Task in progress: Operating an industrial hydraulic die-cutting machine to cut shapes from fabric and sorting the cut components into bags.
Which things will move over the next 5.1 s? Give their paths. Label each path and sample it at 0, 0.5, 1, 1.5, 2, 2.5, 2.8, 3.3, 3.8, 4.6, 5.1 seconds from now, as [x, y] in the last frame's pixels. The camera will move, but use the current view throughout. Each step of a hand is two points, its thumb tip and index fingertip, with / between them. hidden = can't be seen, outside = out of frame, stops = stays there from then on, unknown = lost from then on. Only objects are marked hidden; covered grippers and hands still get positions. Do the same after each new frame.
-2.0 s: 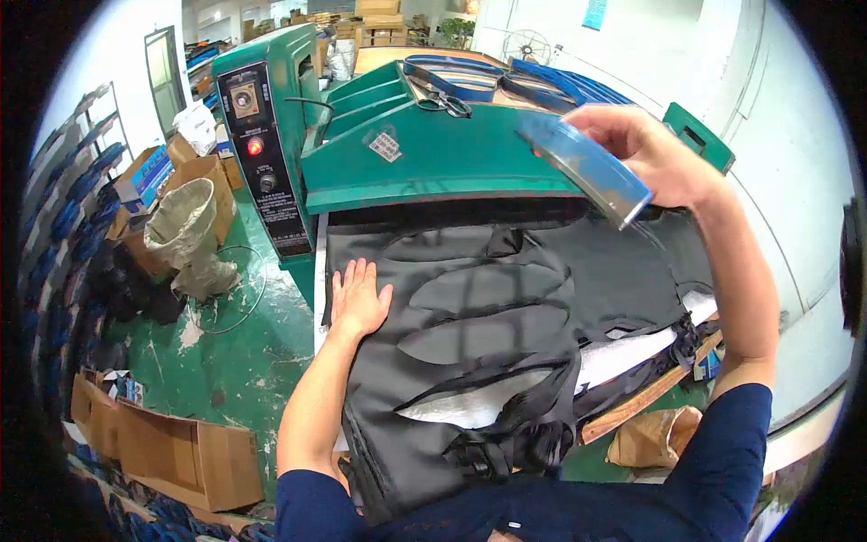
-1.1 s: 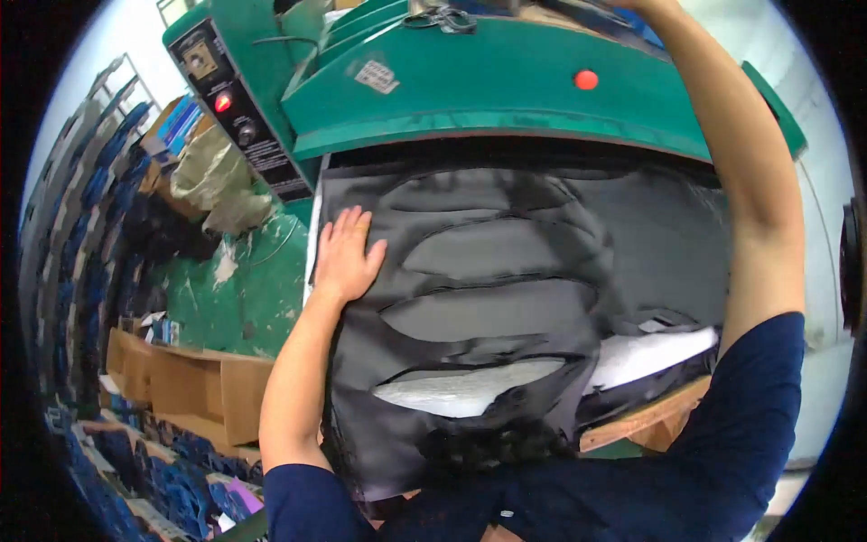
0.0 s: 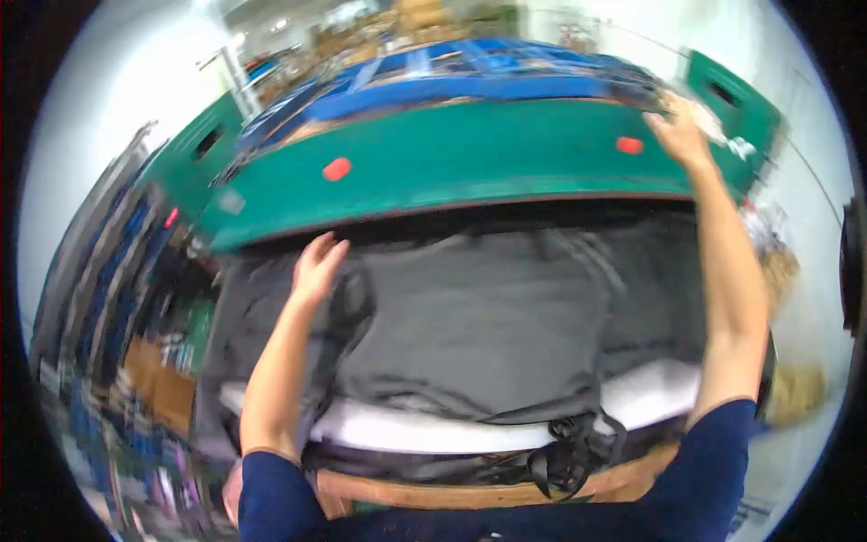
small rounded metal cutting die: [634, 89] [638, 91] [390, 180] [225, 296] stops
layered black fabric sheet: [467, 325] [467, 325] [467, 325] [410, 319] [406, 327] [390, 330] [390, 327] [389, 325] [400, 320] [382, 322] [382, 322]
wooden sliding tray with white cutting board: [474, 454] [474, 454] [474, 454] [474, 454] [474, 454] [474, 454] [474, 454] [474, 454] [474, 454] [426, 443] [419, 466]
left hand: [343, 249]/[334, 242] [271, 369]/[255, 353] [224, 330]/[214, 317] [237, 316]/[234, 303] [231, 316]/[234, 307] [230, 306]/[231, 311] [230, 306]/[232, 310] [230, 301]/[233, 301] [233, 298]/[235, 298] [364, 466]/[354, 458] [358, 472]/[353, 460]
right hand: [652, 115]/[663, 91] [666, 113]/[656, 94] [416, 262]/[417, 249] [235, 324]/[234, 317] [244, 324]/[239, 312] [308, 333]/[313, 314] [339, 365]/[344, 350] [371, 413]/[376, 401] [409, 459]/[415, 447] [506, 454]/[508, 452] [506, 469]/[507, 466]

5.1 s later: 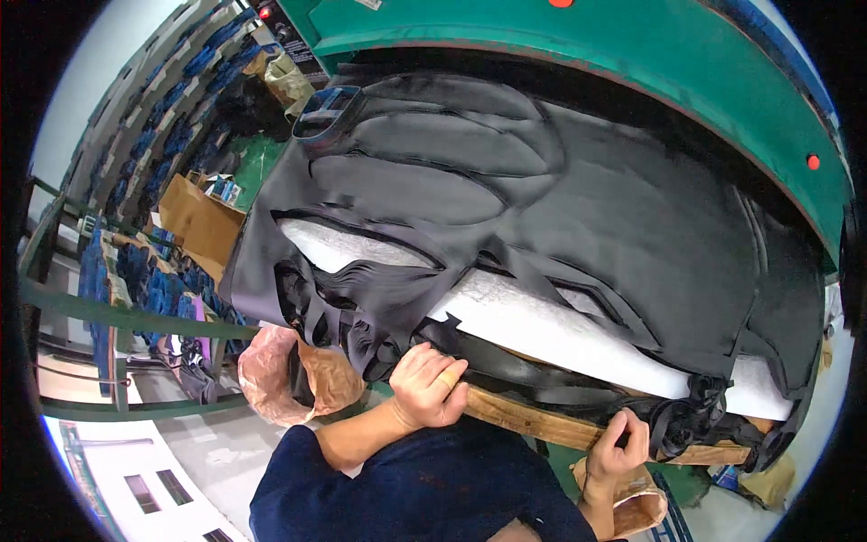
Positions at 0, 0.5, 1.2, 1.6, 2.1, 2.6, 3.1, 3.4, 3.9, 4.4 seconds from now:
wooden sliding tray with white cutting board: [515, 379] [541, 311] [534, 301] [542, 315] [542, 315] [542, 315] [549, 319] [533, 310] [556, 281] [571, 288]
left hand: [463, 380]/[462, 363] [482, 306]/[477, 290] [484, 294]/[483, 282] [474, 201]/[470, 186] [547, 60]/[538, 59] [530, 198]/[524, 187] [508, 319]/[502, 309] [504, 324]/[500, 314] [510, 310]/[501, 302] [505, 309]/[499, 297]
right hand: [625, 413]/[625, 410] [631, 339]/[631, 343] [620, 351]/[623, 348] [761, 282]/[755, 283] [811, 223]/[808, 227] [787, 267]/[782, 276] [627, 357]/[629, 352] [603, 365]/[606, 358] [597, 342]/[602, 337] [592, 346]/[598, 341]

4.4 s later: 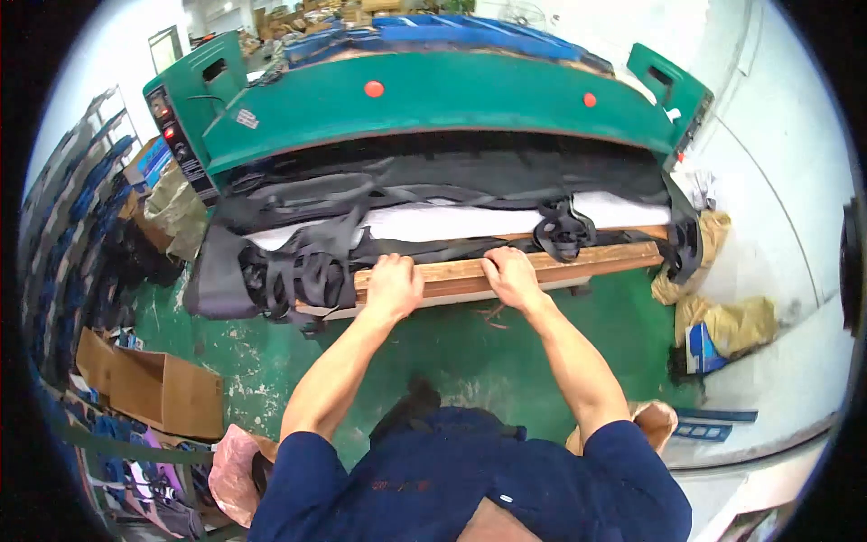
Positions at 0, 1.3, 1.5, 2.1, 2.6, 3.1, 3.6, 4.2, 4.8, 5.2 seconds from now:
small rounded metal cutting die: [250, 187] [250, 187] [249, 200] [245, 176] [297, 174] [370, 175] [596, 64] [579, 64] hidden hidden
layered black fabric sheet: [433, 183] [385, 219] [370, 222] [357, 215] [405, 198] [458, 199] [460, 219] [428, 208] [405, 212] [383, 215]
wooden sliding tray with white cutting board: [454, 255] [461, 326] stops
left hand: [415, 271]/[408, 268] [249, 236]/[247, 228] [252, 238]/[251, 229] [252, 238]/[250, 228] [236, 223]/[230, 210] [226, 227]/[217, 218] [223, 240]/[207, 231] [211, 258]/[183, 261] [240, 218]/[228, 223] [243, 213]/[242, 221]
right hand: [485, 261]/[488, 260] [272, 208]/[270, 200] [268, 203]/[266, 200] [263, 174]/[260, 164] [359, 208]/[361, 195] [383, 215]/[388, 204] [597, 85]/[601, 78] [585, 70]/[588, 63] [457, 131]/[448, 120] [264, 214]/[254, 204]

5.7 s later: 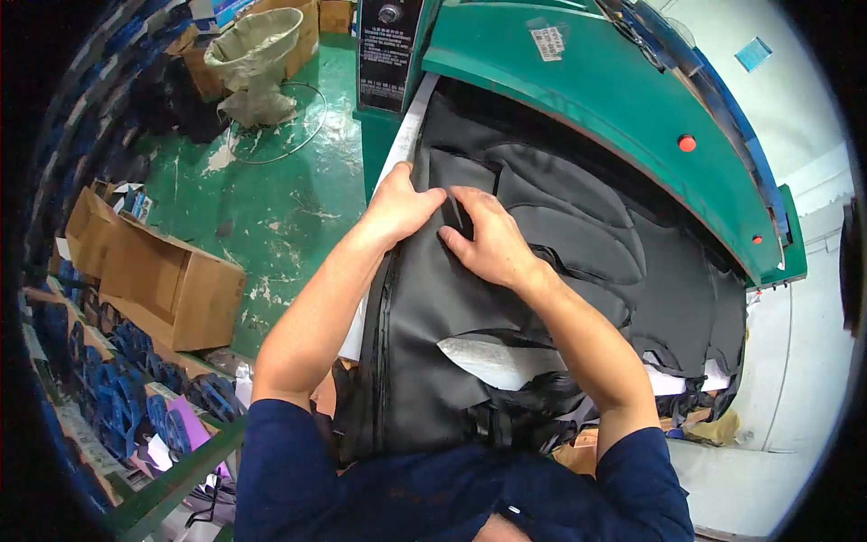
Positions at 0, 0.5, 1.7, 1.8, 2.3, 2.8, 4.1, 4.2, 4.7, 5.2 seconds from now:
layered black fabric sheet: [576, 271] [579, 272] [586, 269] [589, 265] [607, 262] stops
stack of cut black fabric pieces: [461, 183] [461, 189] [472, 175] [470, 172] [534, 176] [559, 355] [660, 451] [664, 452] [674, 436] [671, 408]
left hand: [436, 190]/[416, 174] [433, 169]/[438, 176] [435, 160]/[452, 180] [436, 159]/[448, 175] [522, 192]/[521, 194] [569, 364]/[565, 329] [653, 464]/[653, 441] [656, 462]/[656, 441] [660, 444]/[665, 430] [659, 402]/[667, 398]
right hand: [449, 231]/[458, 187] [449, 228]/[467, 185] [452, 203]/[473, 179] [460, 202]/[477, 177] [522, 219]/[532, 193] [566, 385]/[563, 345] [662, 449]/[668, 434] [668, 451]/[681, 432] [674, 438]/[677, 433] [673, 410]/[690, 387]

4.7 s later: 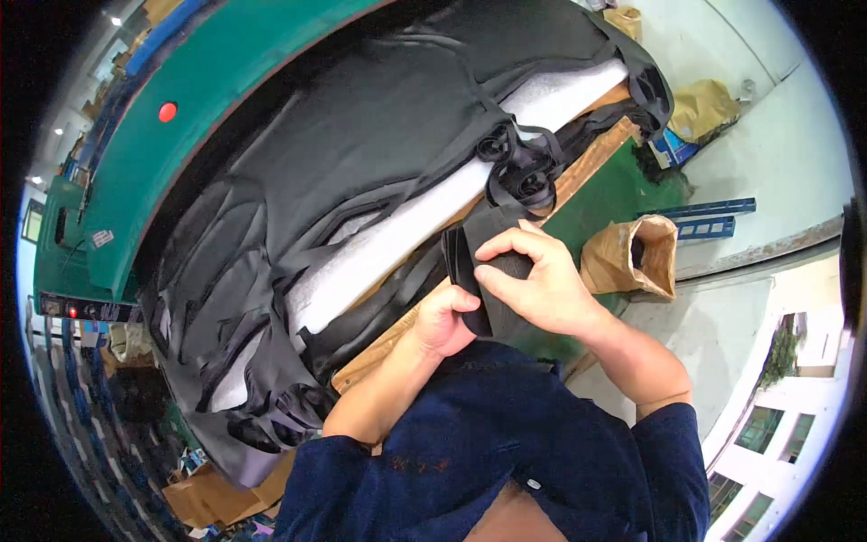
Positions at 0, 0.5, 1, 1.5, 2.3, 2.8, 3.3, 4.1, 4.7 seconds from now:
stack of cut black fabric pieces: [485, 268] [412, 256] [445, 231] [480, 213] [505, 214] [502, 214] [453, 188] [477, 167] [505, 179]
left hand: [470, 302]/[500, 256] [388, 268]/[428, 233] [422, 240]/[449, 220] [455, 222]/[476, 198] [480, 213]/[478, 189] [465, 210]/[447, 201] [408, 184]/[402, 186] [430, 155]/[430, 137] [460, 164]/[456, 158]
right hand: [490, 271]/[488, 258] [406, 259]/[408, 200] [443, 231]/[441, 177] [513, 212]/[483, 169] [515, 205]/[496, 194] [517, 209]/[496, 191] [466, 180]/[445, 168] [485, 165]/[467, 148] [516, 174]/[492, 161]

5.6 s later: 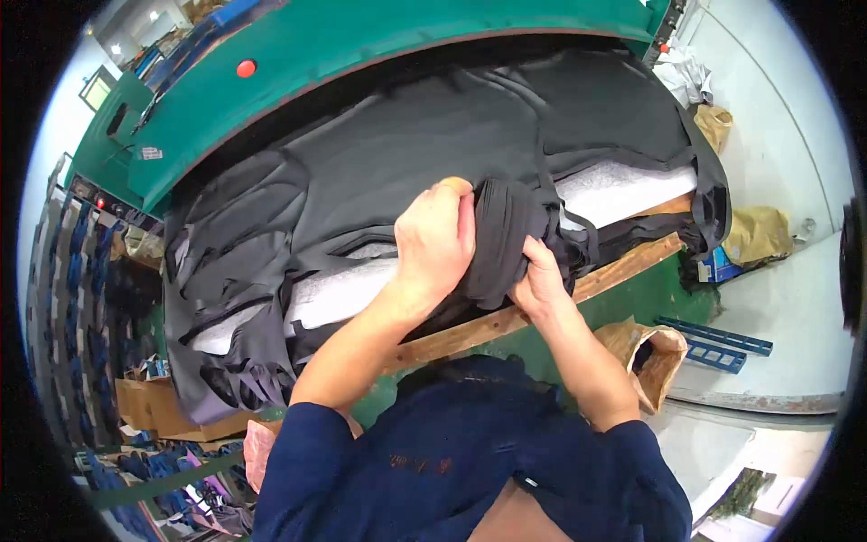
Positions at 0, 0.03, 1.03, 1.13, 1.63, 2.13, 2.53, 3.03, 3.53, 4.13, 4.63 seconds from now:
stack of cut black fabric pieces: [505, 240] [502, 238] [492, 233] [494, 236] [508, 241] [514, 245] [516, 245] [517, 250] [508, 265] [532, 277] [630, 322]
left hand: [463, 198]/[464, 189] [457, 189]/[458, 180] [436, 218]/[433, 209] [441, 221]/[439, 215] [497, 251]/[461, 213] [490, 253]/[472, 228] [507, 261]/[480, 235] [493, 253]/[474, 240] [462, 241]/[464, 243] [483, 251]/[483, 249] [595, 271]/[601, 246]
right hand: [516, 232]/[501, 210] [515, 227]/[500, 207] [520, 226]/[503, 211] [521, 231]/[505, 215] [534, 242]/[514, 231] [532, 243]/[516, 229] [529, 245]/[519, 225] [522, 249]/[519, 227] [528, 263]/[526, 239] [550, 273]/[547, 249] [646, 326]/[643, 309]

